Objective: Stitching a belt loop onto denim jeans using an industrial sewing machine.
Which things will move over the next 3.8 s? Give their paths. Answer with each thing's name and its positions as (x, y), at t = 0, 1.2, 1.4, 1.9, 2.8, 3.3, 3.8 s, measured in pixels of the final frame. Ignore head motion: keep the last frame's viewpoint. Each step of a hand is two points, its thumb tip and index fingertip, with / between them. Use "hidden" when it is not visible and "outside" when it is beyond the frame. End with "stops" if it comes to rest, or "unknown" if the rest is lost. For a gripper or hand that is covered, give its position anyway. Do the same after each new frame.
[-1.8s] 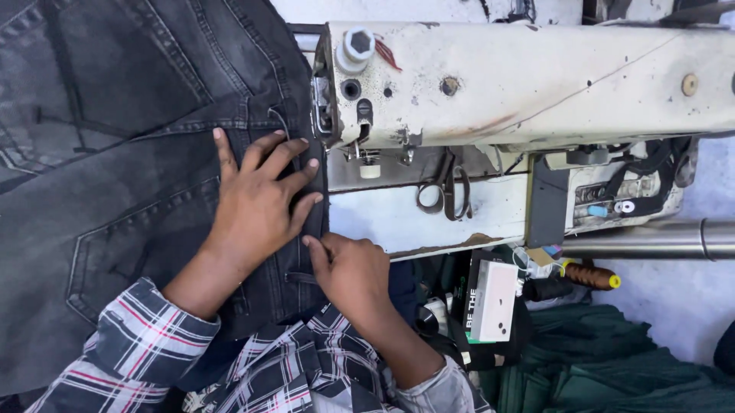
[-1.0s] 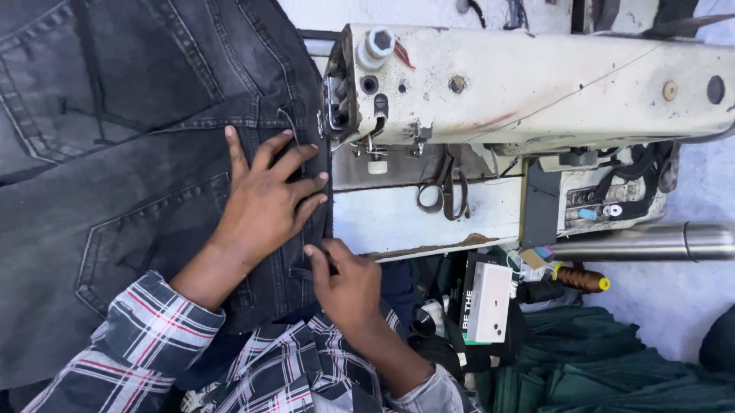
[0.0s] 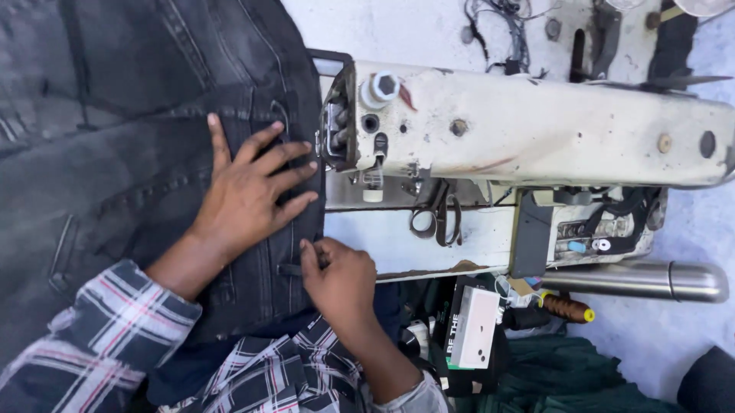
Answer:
dark grey denim jeans: (144, 143) (138, 134) (135, 132) (127, 132) (136, 128) (132, 129) (152, 124)
long black fabric strip: (314, 229) (314, 235) (313, 232) (314, 228) (315, 233) (317, 230) (320, 201)
left hand: (310, 198)/(311, 169) (307, 213)/(314, 194) (307, 212)/(315, 193) (303, 205)/(313, 192) (313, 211)/(315, 191) (311, 210)/(313, 189) (312, 167)/(310, 155)
right hand: (304, 241)/(317, 261) (303, 243)/(315, 258) (308, 244)/(315, 255) (303, 250)/(315, 236) (310, 247)/(317, 250) (308, 246)/(319, 254) (311, 208)/(324, 223)

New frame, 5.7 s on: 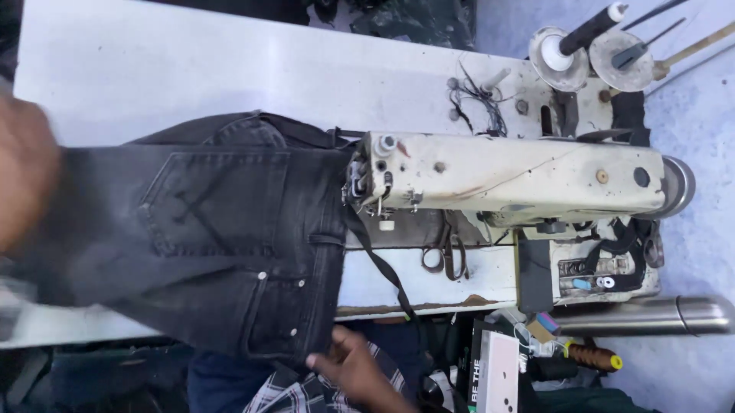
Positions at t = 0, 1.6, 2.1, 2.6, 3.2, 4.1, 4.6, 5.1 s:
dark grey denim jeans: (189, 229) (205, 243) (205, 243) (201, 234) (205, 241) (215, 235) (226, 229) (222, 229)
long black fabric strip: (382, 266) (356, 305) (362, 317) (348, 303) (346, 299) (352, 289) (356, 280) (354, 279)
left hand: (152, 196)/(149, 173) (368, 304)/(377, 313) outside (341, 242)/(346, 210) (349, 240)/(351, 215) (347, 237)/(351, 213) (353, 238)/(356, 218) (355, 250)/(355, 232)

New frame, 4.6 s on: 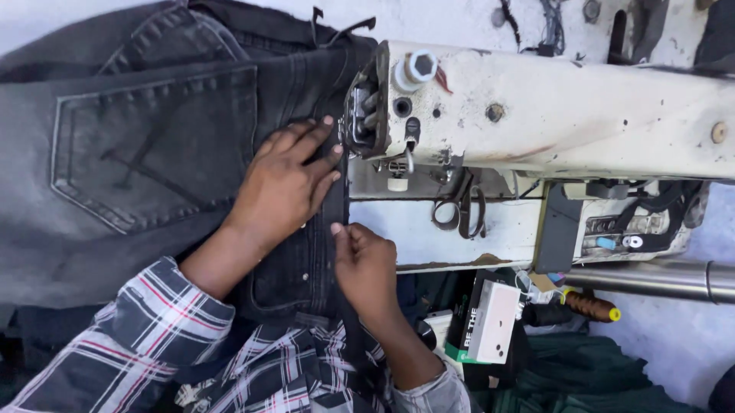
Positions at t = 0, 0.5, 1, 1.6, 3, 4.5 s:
dark grey denim jeans: (155, 161) (148, 162) (142, 154) (164, 145) (154, 146) (171, 115)
long black fabric strip: (338, 224) (338, 225) (334, 220) (337, 217) (338, 216) (342, 189)
left hand: (333, 181)/(337, 154) (335, 198)/(335, 173) (331, 196)/(330, 167) (324, 189)/(334, 165) (330, 198)/(337, 171) (337, 175)/(338, 153)
right hand: (334, 229)/(344, 255) (332, 236)/(341, 255) (327, 230)/(340, 252) (332, 227)/(341, 247) (331, 230)/(345, 250) (333, 198)/(344, 218)

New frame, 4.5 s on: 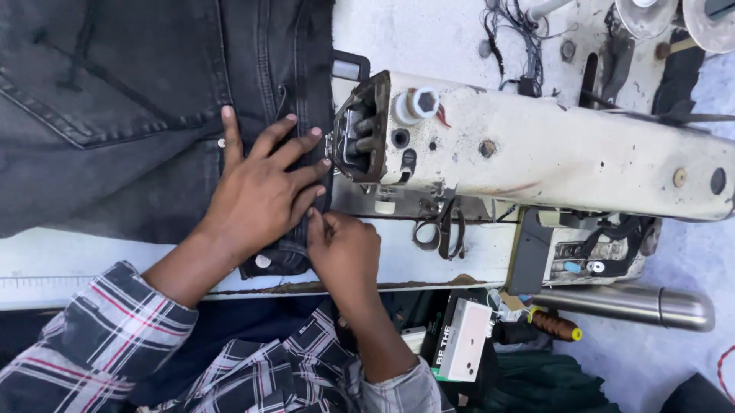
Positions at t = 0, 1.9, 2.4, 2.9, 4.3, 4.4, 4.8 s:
dark grey denim jeans: (144, 115) (146, 83) (93, 94) (48, 126) (90, 134) (92, 130) (103, 128)
long black fabric strip: (322, 204) (312, 225) (322, 219) (309, 228) (297, 254) stops
left hand: (318, 191)/(320, 168) (208, 233)/(180, 117) outside outside (291, 222)/(300, 187) (294, 223)/(303, 187) (289, 227)/(303, 190)
right hand: (312, 212)/(321, 233) (263, 280)/(266, 271) (249, 261)/(261, 247) (287, 281)/(276, 266) (291, 291)/(289, 307) (292, 289)/(289, 305) (292, 288)/(295, 309)

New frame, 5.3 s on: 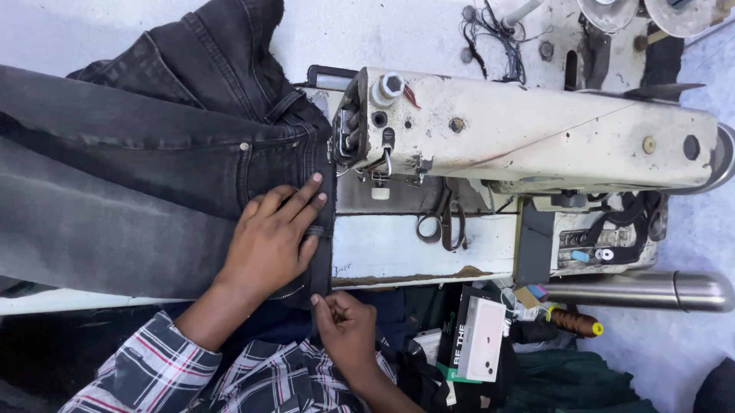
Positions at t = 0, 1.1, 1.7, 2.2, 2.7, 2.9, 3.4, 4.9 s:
dark grey denim jeans: (161, 166) (176, 154) (179, 159) (183, 159) (170, 159) (170, 157) (177, 147) (198, 150)
long black fabric strip: (322, 264) (326, 249) (330, 259) (332, 261) (327, 254) (328, 250) (330, 241) (337, 238)
left hand: (313, 237)/(319, 197) (326, 234)/(329, 209) (328, 245)/(328, 219) (332, 248)/(322, 222) (320, 243)/(327, 219) (321, 240)/(323, 216) (321, 236)/(327, 206) (332, 239)/(334, 223)
right hand: (315, 298)/(323, 318) (317, 272)/(331, 287) (327, 279)/(336, 297) (337, 281)/(344, 296) (334, 282)/(334, 254) (332, 282)/(333, 255) (333, 275)/(336, 249) (335, 256)/(340, 236)

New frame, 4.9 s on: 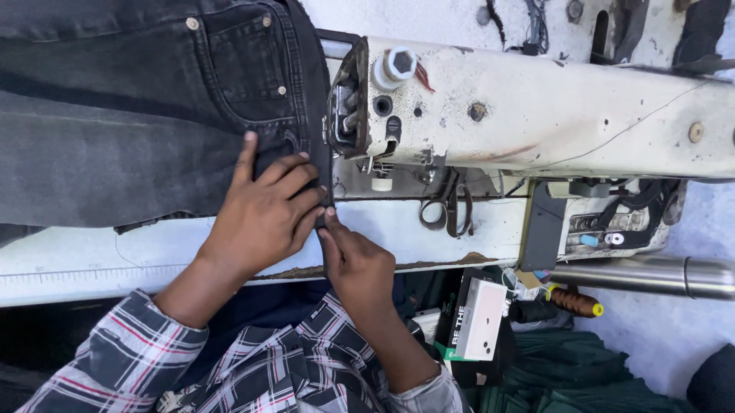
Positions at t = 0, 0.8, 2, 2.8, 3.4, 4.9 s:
dark grey denim jeans: (149, 109) (138, 101) (93, 81) (71, 72) (89, 60) (100, 58)
long black fabric strip: (325, 212) (321, 201) (322, 216) (317, 177) (317, 172) (314, 161)
metal scissors: (448, 205) (448, 205) (456, 206) (458, 244) (449, 207) (460, 206)
left hand: (319, 214)/(320, 196) (313, 196)/(311, 176) (312, 185)/(308, 178) (312, 195)/(310, 188) (302, 202)/(305, 187) (309, 183)/(318, 169)
right hand: (322, 233)/(328, 210) (319, 219)/(326, 198) (467, 223)/(466, 206) (456, 284)/(475, 279) (434, 215)/(444, 193) (321, 183)/(327, 171)

